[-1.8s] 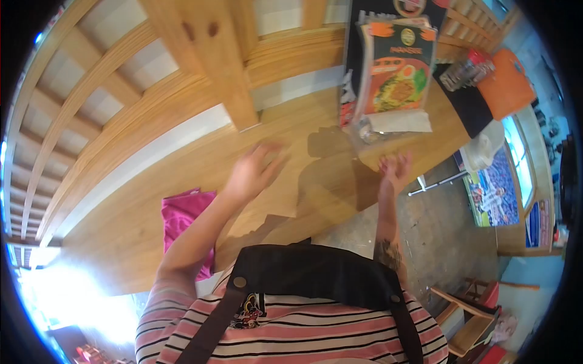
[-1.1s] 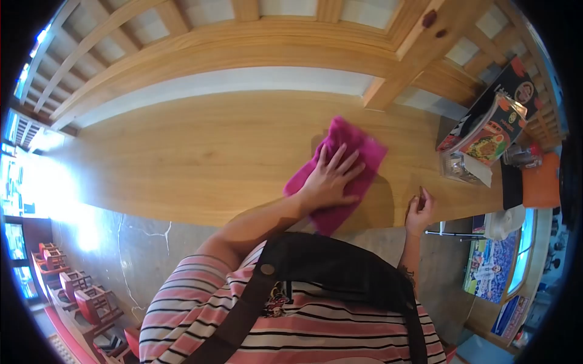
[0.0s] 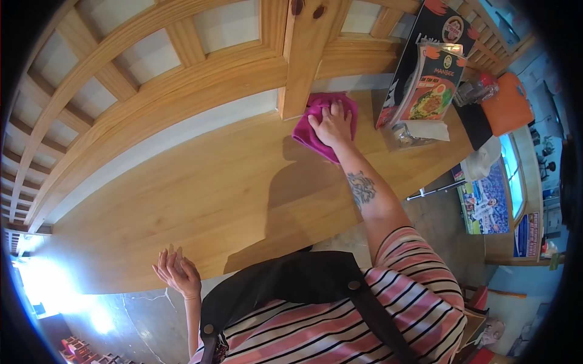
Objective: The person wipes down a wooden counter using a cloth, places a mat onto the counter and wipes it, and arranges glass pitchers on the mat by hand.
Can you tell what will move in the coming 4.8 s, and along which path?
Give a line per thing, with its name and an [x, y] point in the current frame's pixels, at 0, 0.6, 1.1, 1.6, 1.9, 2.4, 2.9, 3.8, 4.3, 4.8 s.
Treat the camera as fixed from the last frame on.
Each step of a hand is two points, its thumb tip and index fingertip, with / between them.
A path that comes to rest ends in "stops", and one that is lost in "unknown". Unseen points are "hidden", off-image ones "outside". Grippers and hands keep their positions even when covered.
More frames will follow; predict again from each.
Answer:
pink cloth: [325, 126] [212, 164] [368, 190] [299, 207] [419, 178] [445, 139] [447, 134] [428, 132] [433, 128] [418, 103]
menu holder with menus and napkins: [428, 86] [428, 86] [428, 86] [428, 86] [428, 86] [426, 88] [426, 87] [382, 79] [355, 78] [327, 76]
left hand: [182, 259]/[175, 251] [184, 259]/[175, 251] [187, 259]/[178, 251] [187, 246]/[182, 236] [314, 189]/[313, 183] [388, 130]/[380, 113] [406, 117]/[391, 106] [353, 123]/[329, 108] [309, 114]/[311, 108] [290, 119]/[283, 114]
right hand: [311, 114]/[327, 102] [190, 178]/[201, 150] [348, 188]/[372, 174] [280, 222]/[291, 192] [399, 185]/[418, 172] [427, 144]/[436, 118] [429, 144]/[431, 116] [396, 151]/[398, 119] [413, 135]/[419, 117] [395, 107]/[390, 93]

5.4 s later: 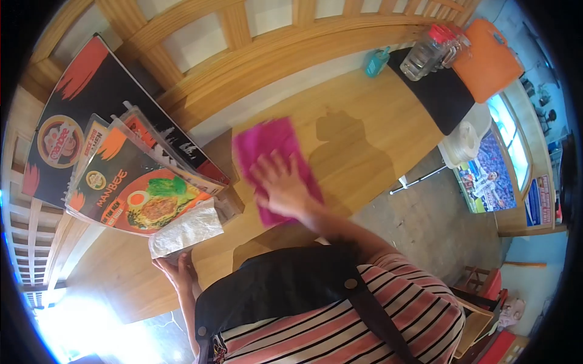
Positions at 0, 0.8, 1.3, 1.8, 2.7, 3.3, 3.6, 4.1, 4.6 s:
pink cloth: [275, 171] [271, 140] [340, 153] [375, 173] [416, 110] [358, 95] [355, 103] [405, 143] [430, 121]
small green speaker: [377, 62] [377, 62] [377, 62] [377, 62] [376, 60] [337, 129] [310, 137] [363, 87] [358, 70]
left hand: [184, 252]/[157, 246] [206, 277]/[180, 273] [204, 278]/[187, 273] [207, 291]/[197, 288] [387, 70]/[369, 54] [344, 140]/[326, 123] [318, 149]/[295, 131] [369, 94]/[356, 80] [363, 76]/[350, 62]
right hand: [260, 194]/[259, 167] [251, 148]/[250, 130] [316, 154]/[330, 132] [347, 172]/[366, 150] [397, 112]/[401, 94] [336, 100]/[339, 89] [349, 116]/[342, 100] [391, 155]/[389, 131] [413, 126]/[420, 107]

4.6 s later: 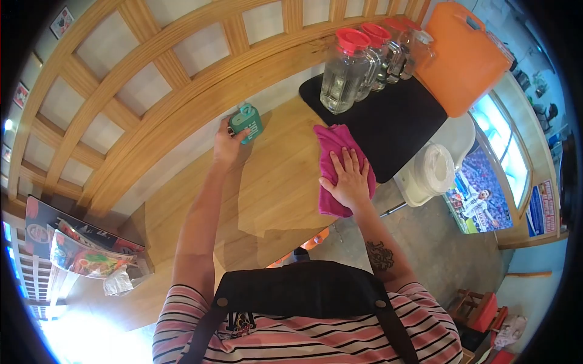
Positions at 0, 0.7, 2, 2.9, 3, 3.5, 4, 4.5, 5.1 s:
pink cloth: [344, 170] [282, 204] [323, 182] [329, 167] stops
glass pitcher with red lid and handle: [343, 75] [343, 75] [343, 75] [345, 71] [342, 69] [261, 136] [193, 195] [176, 195] [178, 187]
glass pitcher with red lid and handle: [368, 62] [368, 62] [368, 62] [375, 60] [374, 64] [322, 88] [228, 153] [214, 159] [218, 158]
left hand: [249, 131]/[235, 118] [246, 159]/[219, 140] [216, 283]/[216, 280] [371, 60]/[371, 71] [364, 61]/[365, 72] [274, 139]/[287, 152] [195, 209]/[208, 215] [177, 208]/[191, 212] [176, 210]/[176, 208]
right hand: [322, 179]/[334, 151] [267, 231]/[266, 197] [300, 198]/[311, 168] [391, 53]/[387, 56] [393, 53]/[389, 58] [369, 73]/[363, 82] [240, 156]/[240, 165] [217, 176]/[219, 183] [319, 111]/[312, 96]

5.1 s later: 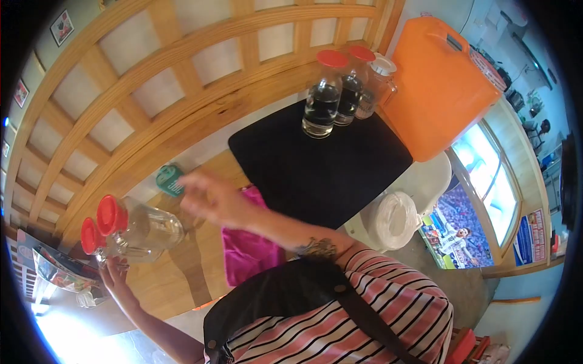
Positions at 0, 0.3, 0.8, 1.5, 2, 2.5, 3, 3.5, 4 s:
glass carafe with flat red lid: [323, 96] [323, 96] [323, 92] [209, 244] [119, 320] [92, 295] [79, 291] [89, 292] [89, 292]
glass carafe with flat red lid: [351, 87] [351, 84] [348, 86] [295, 160] [145, 283] [113, 279] stops
clear pitcher with white lid: [375, 86] [375, 86] [375, 86] [375, 86] [375, 86] [375, 86] [375, 86] [373, 83] [357, 108]
left hand: [107, 263]/[110, 259] [272, 149]/[244, 115] [341, 88]/[314, 67] [226, 266]/[177, 234] [116, 314]/[99, 310] [88, 284]/[73, 283] [83, 291]/[75, 293] [110, 325]/[101, 318] [246, 250]/[226, 248]
right hand: [188, 203]/[185, 185] [352, 72]/[376, 62] [331, 76]/[351, 59] [280, 175]/[288, 119] [126, 323]/[108, 298] [94, 301]/[81, 276] [131, 313]/[102, 276] [381, 89]/[402, 91] [373, 104]/[375, 108]

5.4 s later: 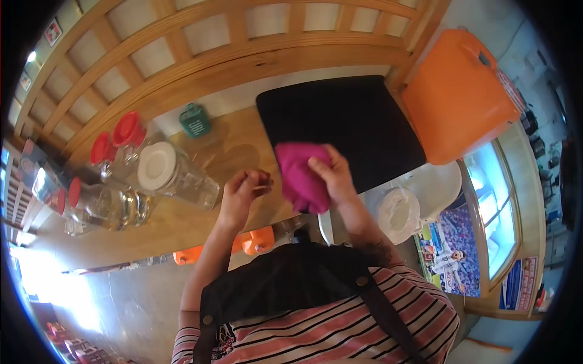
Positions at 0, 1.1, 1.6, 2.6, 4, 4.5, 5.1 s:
pink cloth: [304, 175] [400, 177] [329, 159] [302, 109] [386, 135] [322, 204] [447, 189]
black mat: [344, 130] [340, 172] [258, 343] [291, 213] [310, 236] [303, 253] [341, 133]
left hand: [262, 178]/[266, 173] [262, 256]/[263, 239] [211, 354]/[204, 344] [265, 245]/[264, 239] [272, 268]/[271, 261] [277, 268]/[274, 260] [232, 113]/[232, 106]
right hand: [307, 161]/[303, 152] [427, 173]/[415, 158] [308, 164]/[311, 150] [286, 117]/[293, 114] [373, 144]/[382, 132] [332, 192]/[326, 184] [470, 186]/[470, 180]

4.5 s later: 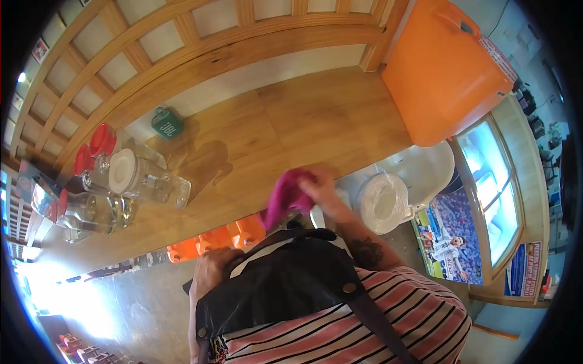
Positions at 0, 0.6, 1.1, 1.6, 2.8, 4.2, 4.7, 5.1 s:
pink cloth: [290, 196] [431, 174] [315, 139] [231, 115] [331, 80] [345, 71] [365, 111] [371, 117]
black mat: [264, 248] [279, 118] [286, 135] [291, 130] [280, 133] [285, 125] stops
left hand: [241, 263]/[239, 255] [157, 116]/[168, 108] [225, 153]/[223, 152] [212, 145]/[212, 152] [211, 117]/[200, 122] [215, 106]/[201, 103] [293, 182]/[293, 167] [292, 191]/[293, 186]
right hand: [298, 182]/[294, 174] [455, 168]/[456, 160] [323, 120]/[328, 107] [241, 117]/[237, 110] [331, 71]/[343, 60] [344, 65]/[351, 59] [366, 105]/[380, 99] [371, 112]/[385, 116]

